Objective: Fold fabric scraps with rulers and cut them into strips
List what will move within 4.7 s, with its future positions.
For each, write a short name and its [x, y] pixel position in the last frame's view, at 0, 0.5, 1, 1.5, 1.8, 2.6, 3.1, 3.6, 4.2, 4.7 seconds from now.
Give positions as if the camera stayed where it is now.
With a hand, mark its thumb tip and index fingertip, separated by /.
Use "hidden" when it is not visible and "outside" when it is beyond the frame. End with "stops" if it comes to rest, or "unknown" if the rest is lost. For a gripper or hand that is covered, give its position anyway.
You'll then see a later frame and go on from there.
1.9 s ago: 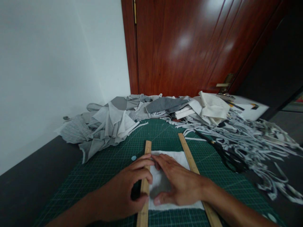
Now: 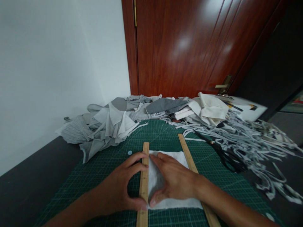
small blue tailor's chalk: [130, 153] [130, 153] [130, 153] [132, 146] [152, 139] [151, 150] [151, 150] [149, 152] [149, 149] [150, 152]
right hand: [149, 212]/[145, 160] [150, 211]/[143, 162] [129, 156]/[130, 156] [130, 148]/[129, 145] [149, 140]/[150, 139] [147, 151]/[145, 149] [148, 152]/[146, 149] [145, 154]/[143, 150] [145, 154]/[143, 151] [145, 155]/[146, 153]

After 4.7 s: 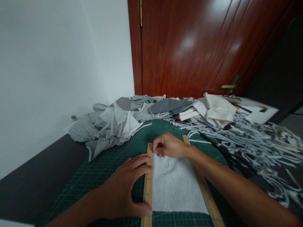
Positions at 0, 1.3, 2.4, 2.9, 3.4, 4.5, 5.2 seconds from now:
left hand: [146, 215]/[156, 175] [148, 219]/[154, 170] [151, 216]/[153, 171] [151, 223]/[153, 173] [151, 221]/[154, 173] [151, 224]/[155, 171] [150, 193]/[157, 174]
right hand: [149, 155]/[150, 153] [155, 160]/[152, 165] [157, 206]/[158, 221] outside [177, 192]/[177, 200] [185, 168]/[182, 175] [160, 189]/[155, 168]

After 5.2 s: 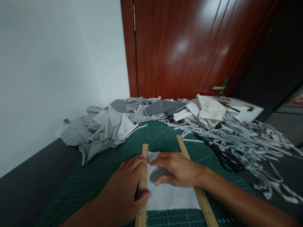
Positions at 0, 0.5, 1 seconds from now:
wooden ruler: [143, 186] [132, 173] [126, 168]
light grey fabric square: [168, 188] [167, 181] [168, 188]
left hand: [144, 193]/[152, 175] [126, 185]/[139, 161] [120, 175]/[130, 165]
right hand: [154, 189]/[150, 168] [149, 192]/[143, 155] [148, 204]/[141, 156]

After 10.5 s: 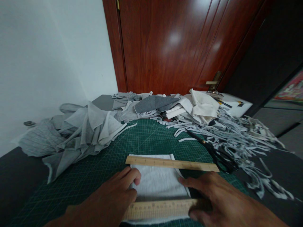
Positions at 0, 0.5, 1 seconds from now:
right hand: [200, 214]/[181, 184] [196, 214]/[180, 183] [191, 209]/[179, 186]

